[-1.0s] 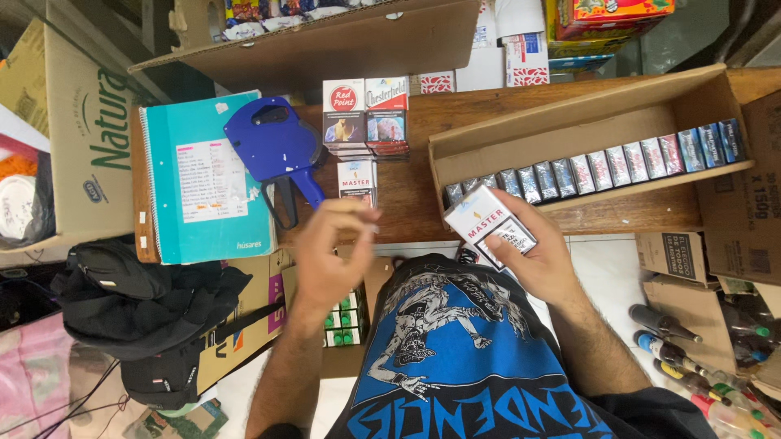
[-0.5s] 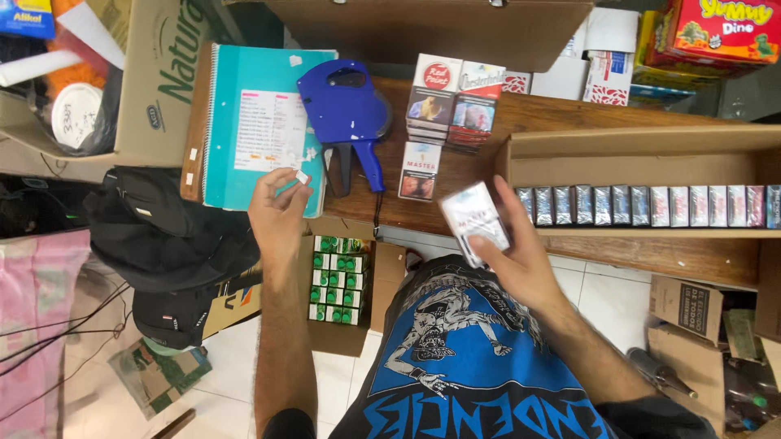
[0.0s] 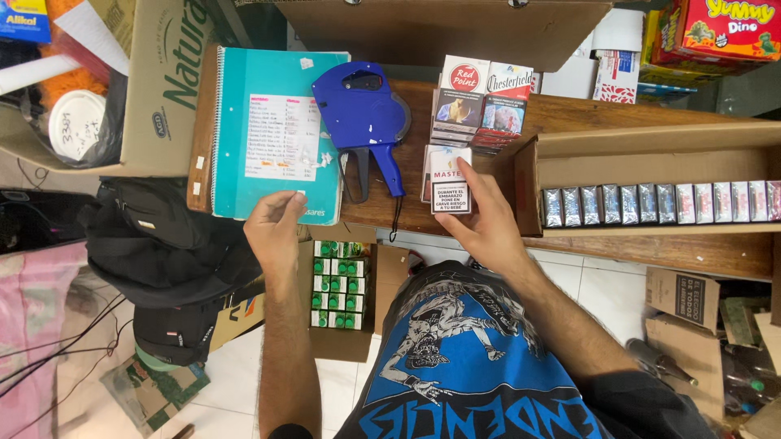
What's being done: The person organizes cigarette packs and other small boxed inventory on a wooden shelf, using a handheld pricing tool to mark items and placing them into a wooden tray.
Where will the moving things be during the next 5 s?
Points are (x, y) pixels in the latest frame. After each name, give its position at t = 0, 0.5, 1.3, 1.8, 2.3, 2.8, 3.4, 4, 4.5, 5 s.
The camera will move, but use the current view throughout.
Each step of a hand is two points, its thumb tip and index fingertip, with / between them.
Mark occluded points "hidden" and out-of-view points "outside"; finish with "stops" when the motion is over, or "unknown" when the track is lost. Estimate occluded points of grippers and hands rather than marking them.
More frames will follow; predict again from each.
left hand: (302, 195)/(294, 193) (302, 181)/(300, 178) (297, 174)/(296, 163) (306, 175)/(301, 167) (306, 160)/(304, 160) (491, 217)/(493, 214) (765, 223)/(777, 203) outside outside (772, 263)/outside
right hand: (443, 218)/(463, 158) (431, 209)/(455, 156) (444, 214)/(481, 163) (466, 236)/(500, 184) (494, 252)/(519, 204) (582, 262)/(598, 227) (728, 248)/(744, 226) (716, 249)/(722, 230) (734, 252)/(742, 233) outside

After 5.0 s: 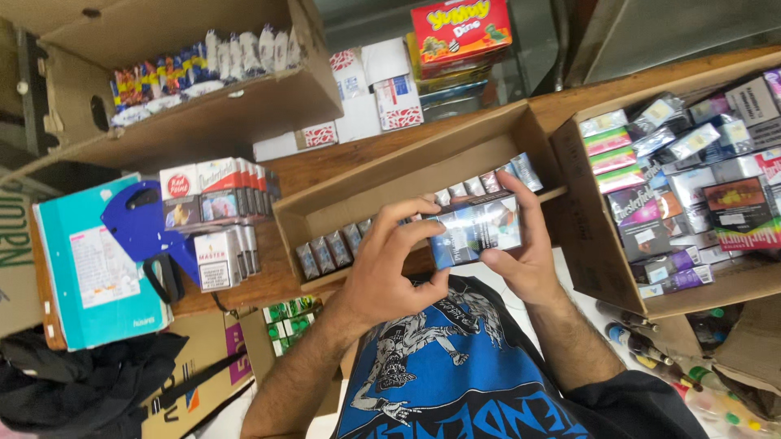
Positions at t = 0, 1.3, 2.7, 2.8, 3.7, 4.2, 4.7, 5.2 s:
blue Philip Morris cigarette pack: (476, 232) (291, 342) (294, 294) (297, 287) (286, 274) (265, 287) (248, 281) (217, 271)
left hand: (448, 266)/(442, 226) (274, 355)/(264, 348) (260, 299)/(272, 293) (262, 299)/(275, 291) (133, 298)/(124, 294) (134, 294)/(121, 284) (202, 308)/(186, 292) (243, 302)/(199, 258)
right hand: (492, 255)/(511, 170) (317, 354)/(332, 283) (322, 311)/(330, 246) (321, 303)/(331, 240) (297, 287)/(309, 241) (276, 295)/(288, 265) (260, 287)/(282, 280) (248, 295)/(250, 261)

